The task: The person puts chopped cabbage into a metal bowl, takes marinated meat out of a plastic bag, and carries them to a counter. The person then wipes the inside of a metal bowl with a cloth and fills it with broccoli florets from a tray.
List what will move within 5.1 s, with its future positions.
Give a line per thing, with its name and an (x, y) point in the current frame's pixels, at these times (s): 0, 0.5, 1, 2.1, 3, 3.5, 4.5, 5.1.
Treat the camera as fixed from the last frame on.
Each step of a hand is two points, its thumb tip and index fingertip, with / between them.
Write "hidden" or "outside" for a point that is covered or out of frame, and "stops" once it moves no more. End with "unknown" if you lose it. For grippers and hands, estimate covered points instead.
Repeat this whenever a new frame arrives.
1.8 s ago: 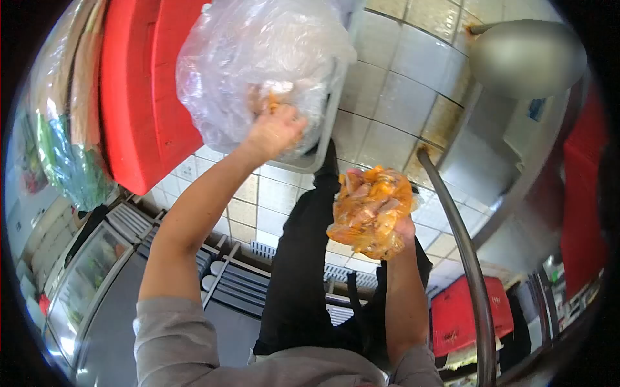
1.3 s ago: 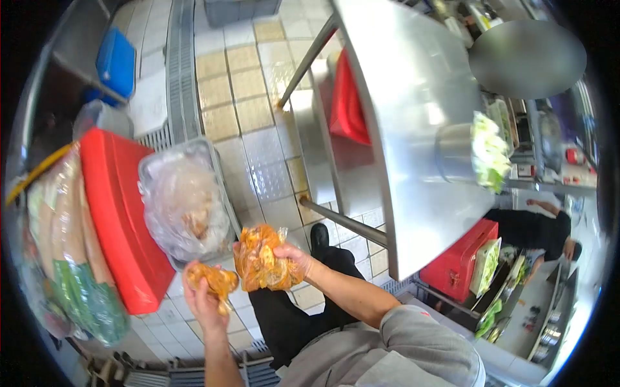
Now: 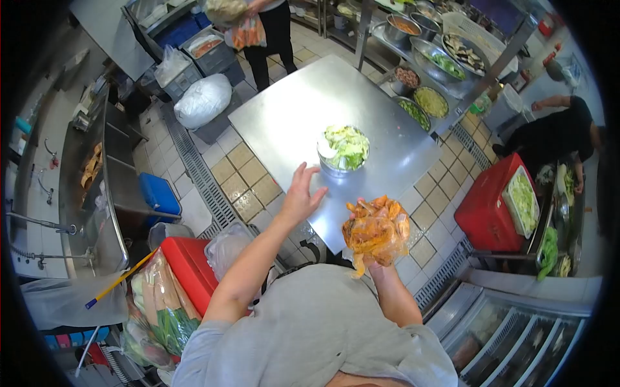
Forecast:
bunch of orange marinated meat: (376, 232) (360, 214) (297, 204) (271, 106) (254, 67) (241, 41) (314, 2) hidden
metal bowl of chopped cabbage: (343, 150) (344, 148) (345, 148) (234, 56) (219, 41) (214, 28) outside outside
left hand: (323, 189)/(316, 170) (325, 172)/(318, 159) (318, 160)/(318, 149) (221, 64)/(215, 61) (209, 46)/(204, 43) (204, 35)/(201, 31) (247, 3)/outside outside
right hand: (407, 217)/(375, 199) (380, 203)/(363, 186) (317, 198)/(315, 180) (286, 98)/(286, 88) (264, 62)/(267, 57) (252, 36)/(256, 33) outside unknown

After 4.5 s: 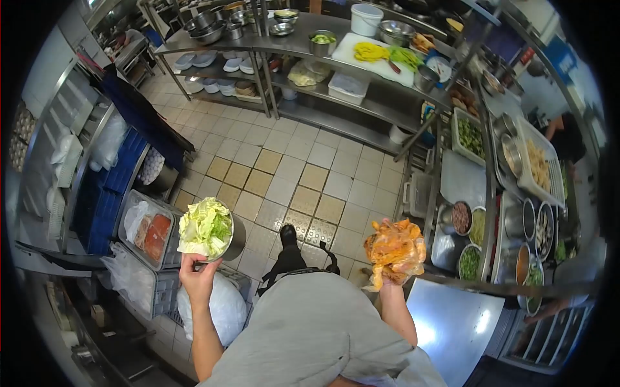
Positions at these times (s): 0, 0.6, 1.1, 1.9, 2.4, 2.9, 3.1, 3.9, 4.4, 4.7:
bunch of orange marinated meat: (395, 251) hidden hidden (341, 48) (336, 42) (312, 24) (326, 24) (395, 52) (400, 55) (404, 56)
metal bowl of chopped cabbage: (210, 230) (236, 98) (284, 45) (311, 22) (321, 25) stops
wide metal colander bowl: (396, 33) (396, 33) (396, 33) (396, 33) (396, 33) (396, 33) (396, 33) (398, 31) (398, 30) (393, 8)
left hand: (216, 261)/(204, 260) (233, 108)/(222, 105) (284, 47)/(276, 44) (307, 20)/(301, 17) (310, 24)/(308, 18) (304, 15)/(304, 9) (316, 9)/(319, 5) (392, 31)/(393, 28) (392, 23)/(393, 24) (378, 3)/(379, 2)

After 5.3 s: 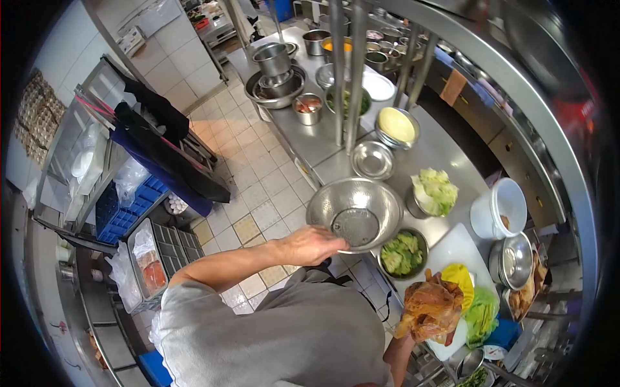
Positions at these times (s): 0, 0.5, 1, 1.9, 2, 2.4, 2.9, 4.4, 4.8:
bunch of orange marinated meat: (432, 309) (371, 219) (369, 192) (371, 199) stops
wide metal colander bowl: (355, 215) (353, 196) (368, 199) stops
deep metal broccoli bowl: (403, 253) (403, 253) (403, 253) (403, 253) (403, 253) (401, 259) (409, 378) outside outside
white plastic tray of broccoli: (474, 378) (474, 378) (474, 378) (474, 378) (474, 378) (474, 378) (474, 378) outside outside
left hand: (338, 251)/(344, 245) (322, 223)/(329, 223) (338, 219)/(347, 220) (367, 270)/(386, 255) (370, 271)/(387, 256) (387, 277)/(382, 270) (389, 381)/(399, 380) outside outside
right hand: (433, 311)/(433, 293) (387, 212)/(379, 197) (367, 224)/(382, 211) (370, 314)/(378, 310) (370, 329)/(376, 325) (367, 383)/(373, 376) outside outside outside

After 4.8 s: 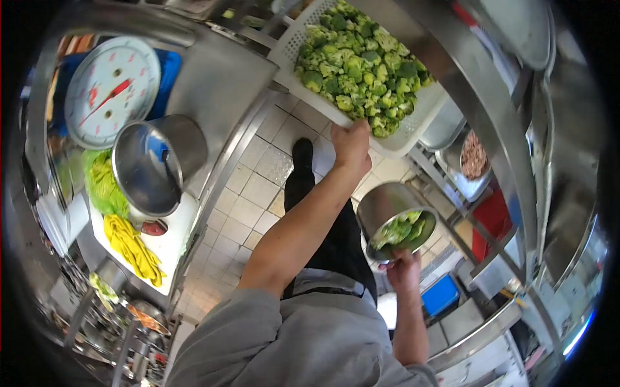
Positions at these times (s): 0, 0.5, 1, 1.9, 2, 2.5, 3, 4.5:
deep metal broccoli bowl: (396, 223) (423, 186) (411, 163) (312, 27) (318, 33) (405, 69) (441, 138) (414, 173)
white plastic tray of broccoli: (360, 70) (368, 83) (370, 44) (370, 44) (370, 44) (370, 44) (370, 44) (363, 59)
left hand: (369, 122)/(356, 116) (370, 108)/(354, 103) (366, 182)/(379, 146) (276, 58)/(331, 46) (277, 61)/(335, 52) (384, 96)/(384, 92) (396, 143)/(419, 131) (376, 104)/(385, 98)
right hand: (398, 250)/(399, 237) (419, 218)/(418, 204) (419, 199)/(418, 182) (403, 146)/(410, 120) (402, 142)/(407, 118) (448, 138)/(440, 121) (439, 166)/(444, 153) (420, 196)/(424, 183)

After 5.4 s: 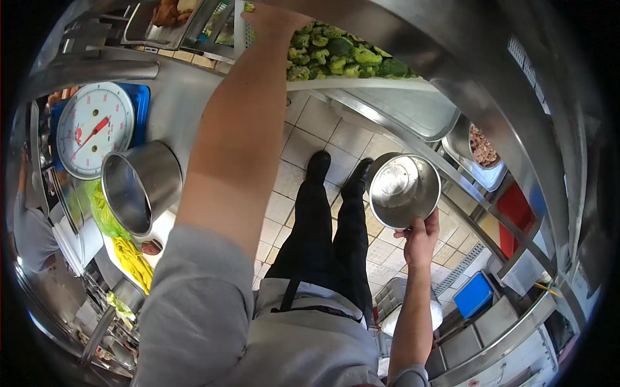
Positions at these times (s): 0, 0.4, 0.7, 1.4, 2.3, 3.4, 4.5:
deep metal broccoli bowl: (403, 191) (400, 198) (396, 195) (399, 208) (405, 254) (418, 353) (433, 357)
handful of broccoli florets: hidden hidden hidden hidden (303, 106) (487, 349) (504, 356)
left hand: outside (303, 3)/outside (307, 1)/outside outside (288, 74)/(306, 72) (495, 359)/(499, 347) (508, 357)/(508, 353)
right hand: (415, 214)/(421, 196) (410, 224)/(417, 207) (406, 221)/(413, 202) (407, 235)/(414, 218) (409, 281)/(419, 262) (405, 360)/(408, 355) (427, 361)/(426, 360)

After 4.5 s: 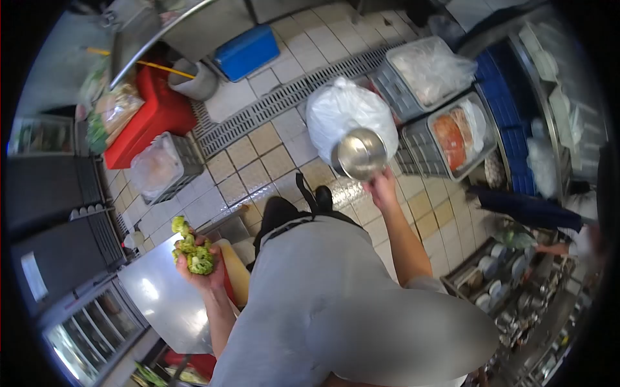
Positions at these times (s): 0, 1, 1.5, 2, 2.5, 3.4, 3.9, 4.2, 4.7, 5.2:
deep metal broccoli bowl: (359, 155) (316, 107) (349, 59) (349, 39) (315, 32) (335, 86) (316, 69) (307, 68) (271, 89) (255, 146)
handful of broccoli florets: (193, 251) outside outside outside outside hidden hidden hidden hidden hidden
left hand: (181, 257)/(180, 241) outside outside outside outside outside outside (333, 3)/(332, 4) (355, 16)/(364, 23) (331, 39)/(338, 42)
right hand: (373, 173)/(374, 163) (312, 122)/(318, 118) (347, 71)/(353, 69) (341, 42)/(348, 45) (300, 29)/(309, 37) (316, 88)/(329, 103) (298, 66)/(307, 79) (288, 63)/(295, 79) (252, 79)/(256, 92) (235, 140)/(241, 154)

